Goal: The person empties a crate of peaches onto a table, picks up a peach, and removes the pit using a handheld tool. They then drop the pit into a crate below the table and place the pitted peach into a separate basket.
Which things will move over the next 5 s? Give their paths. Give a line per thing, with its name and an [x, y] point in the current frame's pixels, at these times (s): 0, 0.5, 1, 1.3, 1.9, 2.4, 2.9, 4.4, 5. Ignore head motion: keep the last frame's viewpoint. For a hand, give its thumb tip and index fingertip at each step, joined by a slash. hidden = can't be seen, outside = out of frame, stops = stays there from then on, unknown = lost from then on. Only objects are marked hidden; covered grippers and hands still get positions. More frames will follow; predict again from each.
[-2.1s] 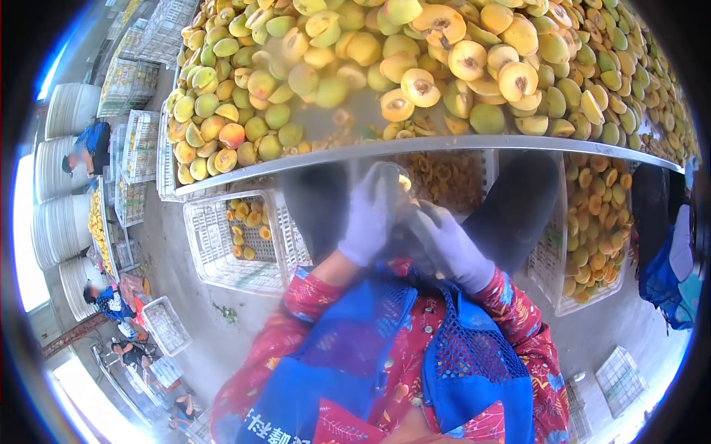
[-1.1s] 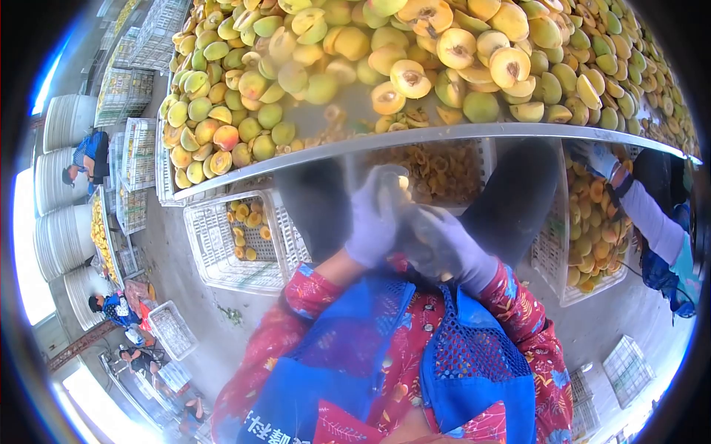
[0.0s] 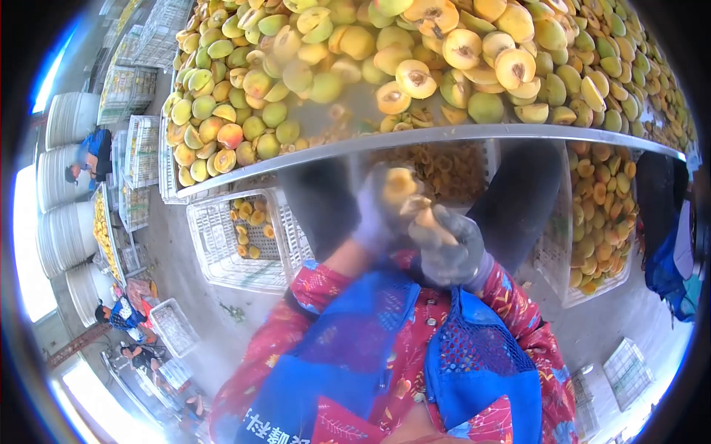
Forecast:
wooden-handled pitting tool: [431, 223] [437, 198] [423, 187] [417, 197] [418, 207] [427, 228] [422, 225] [418, 203] [426, 225]
yellow peach half: [392, 98] [392, 98] [372, 146] [391, 179] [405, 180] [411, 189] [383, 185] hidden hidden
yellow peach half: [416, 78] [416, 78] [416, 78] [416, 78] [416, 78] [416, 78] [416, 78] [403, 173] [417, 192]
left hand: [417, 201]/[402, 173] [347, 120]/[331, 104] [364, 139]/[366, 116] [389, 175]/[387, 153] [402, 181]/[394, 160] [408, 188]/[404, 173] [401, 197]/[379, 170] [394, 171]/[397, 157] [422, 203]/[417, 173]
right hand: [438, 203]/[432, 231] [445, 183]/[428, 184] [425, 212]/[422, 205] [413, 231]/[409, 212] [416, 238]/[409, 209] [418, 245]/[411, 231] [432, 204]/[427, 235] [417, 237]/[403, 220] [423, 204]/[418, 227]

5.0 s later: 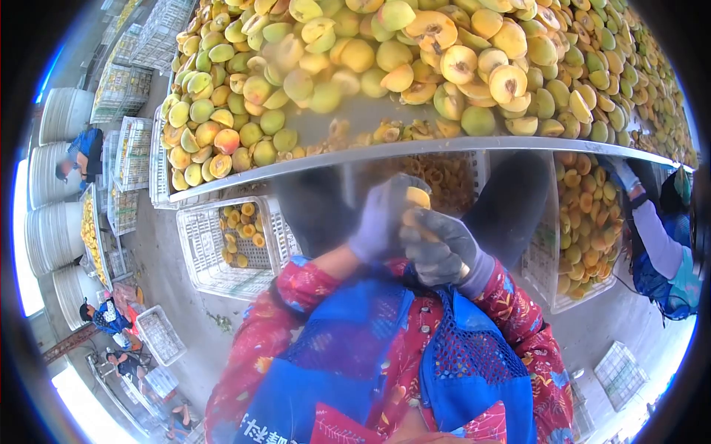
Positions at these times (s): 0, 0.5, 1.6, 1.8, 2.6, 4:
wooden-handled pitting tool: [423, 231] [443, 198] [399, 198] [399, 203] [416, 219] [422, 228]
yellow-green peach half: [324, 97] [324, 97] [371, 179] [377, 175] [401, 187] [406, 194]
left hand: [417, 211]/[414, 182] [278, 195]/[268, 188] [388, 181]/[371, 157] [392, 186]/[377, 160] [396, 198]/[388, 174] [408, 184]/[410, 175]
right hand: [420, 211]/[415, 233] [453, 187]/[439, 207] [392, 222]/[400, 206] [394, 227]/[397, 214] [404, 222]/[400, 229] [418, 205]/[417, 229]

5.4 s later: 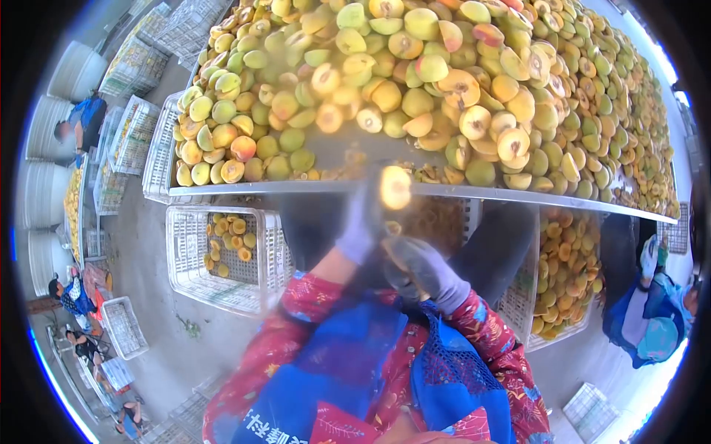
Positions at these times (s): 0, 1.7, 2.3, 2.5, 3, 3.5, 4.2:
wooden-handled pitting tool: [393, 244] [433, 237] [435, 231] [422, 221] [418, 236] [424, 252] [439, 239]
orange-yellow peach half: [394, 188] [330, 223] hidden hidden hidden hidden hidden
orange-yellow peach half: [329, 118] [329, 118] [323, 116] [361, 162] [395, 222] [397, 216] hidden
left hand: [391, 184]/[390, 165] [325, 214]/[314, 199] [343, 129]/[327, 107] [362, 157]/[353, 144] [391, 210]/[392, 199] [394, 214]/[386, 194] [355, 155]/[352, 137]
right hand: [404, 235]/[391, 250] [441, 225]/[431, 247] [437, 228]/[430, 249] [419, 236]/[420, 235] [399, 254]/[410, 246] [433, 231]/[427, 257] [441, 233]/[428, 253]

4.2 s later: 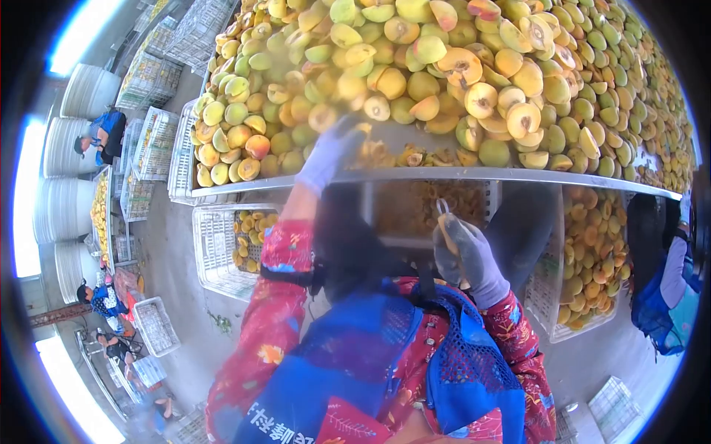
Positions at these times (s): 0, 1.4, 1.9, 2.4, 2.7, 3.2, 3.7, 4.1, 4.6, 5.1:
wooden-handled pitting tool: [447, 223] [432, 233] [439, 226] [458, 215] [431, 210] [425, 222] [431, 238] [431, 237] [444, 223] [440, 200]
yellow peach half: [355, 135] [426, 203] hidden hidden hidden hidden hidden hidden hidden hidden
yellow peach half: [322, 118] [322, 118] [277, 144] [353, 133] [401, 185] [414, 200] [426, 204] [424, 210] hidden hidden
small pale peach half: [377, 108] [377, 108] [377, 108] [377, 108] [377, 108] [377, 108] [377, 108] [377, 108] [377, 108] [381, 139]
left hand: [361, 144]/[359, 126] [428, 211]/[420, 189] [289, 145]/[276, 143] [356, 135]/[342, 121] [390, 181]/[393, 165] [411, 204]/[401, 181] [417, 204]/[418, 190] [419, 213]/[419, 197] [275, 180]/[262, 167] [382, 142]/[374, 122]
right hand: [448, 216]/[437, 238] [444, 218]/[437, 239] [448, 210]/[422, 212] [468, 203]/[448, 210] [430, 225]/[432, 213] [420, 248]/[419, 230] [432, 219]/[419, 236] [436, 223]/[431, 244] [450, 211]/[437, 225] [434, 219]/[431, 220]

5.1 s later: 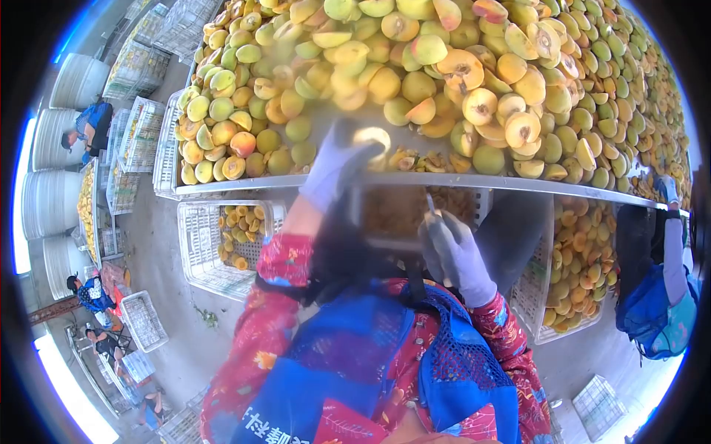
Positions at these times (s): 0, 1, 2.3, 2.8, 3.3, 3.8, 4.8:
wooden-handled pitting tool: [433, 212] [423, 234] [428, 244] [423, 253] [425, 263] [401, 236] [404, 237]
small pale peach half: [372, 142] [416, 209] hidden hidden hidden hidden hidden
pale yellow peach half: hidden hidden [415, 230] [420, 224] [420, 227] [394, 216] [377, 218]
left hand: [374, 146]/[366, 123] [416, 219]/[408, 195] [419, 220]/[415, 200] [419, 223]/[419, 207] [429, 228]/[428, 213] [371, 194]/[383, 203] [375, 225]/[380, 205]
right hand: [426, 232]/[422, 231] [420, 260]/[414, 232] [423, 262]/[425, 250] [415, 276]/[410, 256] [420, 253]/[415, 262] [388, 238]/[397, 227] [416, 220]/[398, 242]

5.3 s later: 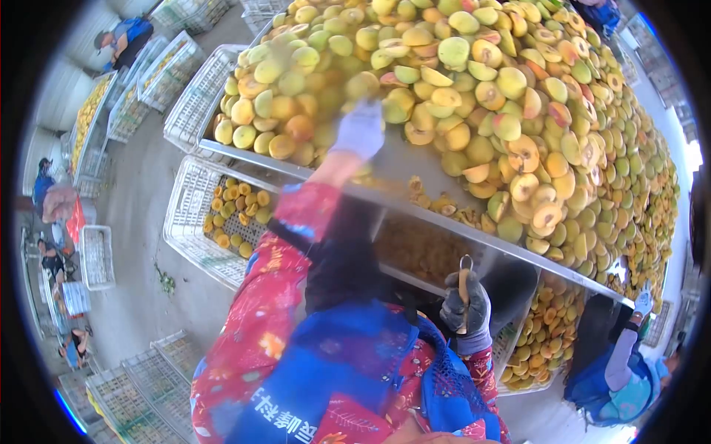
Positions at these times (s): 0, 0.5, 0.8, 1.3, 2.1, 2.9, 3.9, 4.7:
wooden-handled pitting tool: [464, 283] [445, 249] [464, 250] [470, 263] [446, 280] [444, 292] [433, 305] [445, 273]
yellow peach half: [362, 89] [427, 212] [430, 238] [434, 241] [440, 251] [439, 262] [443, 275] [398, 253]
left hand: [384, 129]/[377, 104] [420, 206]/[434, 206] [425, 229]/[433, 224] [432, 243]/[434, 225] [436, 255]/[437, 241] [437, 269]/[443, 255] [439, 277]/[448, 265] [396, 261]/[403, 233]
right hand: [475, 272]/[454, 282] [439, 270]/[443, 256] [451, 261]/[452, 252] [452, 271]/[462, 262] [438, 286]/[434, 277] [442, 284]/[430, 287] [435, 293]/[419, 298] [443, 279]/[449, 278]

